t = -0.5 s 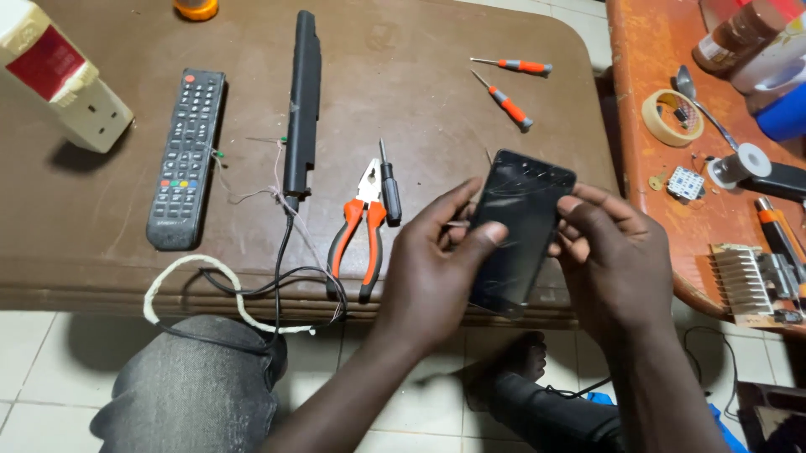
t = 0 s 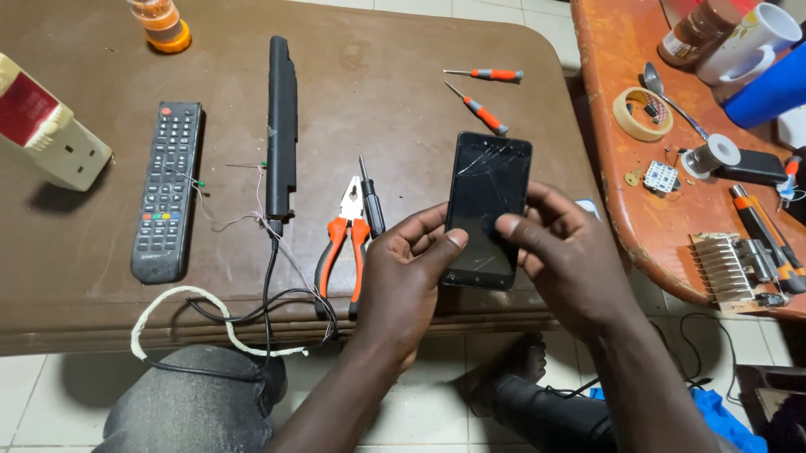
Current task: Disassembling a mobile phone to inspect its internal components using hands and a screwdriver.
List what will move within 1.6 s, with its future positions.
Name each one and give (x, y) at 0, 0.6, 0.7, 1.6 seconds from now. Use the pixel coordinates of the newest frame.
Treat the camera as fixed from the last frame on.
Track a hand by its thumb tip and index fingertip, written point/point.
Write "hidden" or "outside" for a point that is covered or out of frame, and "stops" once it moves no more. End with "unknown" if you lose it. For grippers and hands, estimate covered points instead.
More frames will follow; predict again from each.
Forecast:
black smartphone with cracked screen: (486, 210) (506, 203) (514, 199) (541, 191)
black-handled screwdriver: (370, 200) (370, 200) (370, 200) (362, 183)
left hand: (464, 234)/(463, 201) (408, 211)/(403, 195) (396, 230)/(372, 199) (361, 237)/(383, 200)
right hand: (502, 222)/(496, 188) (523, 216)/(512, 190) (531, 210)/(520, 183) (552, 196)/(529, 174)

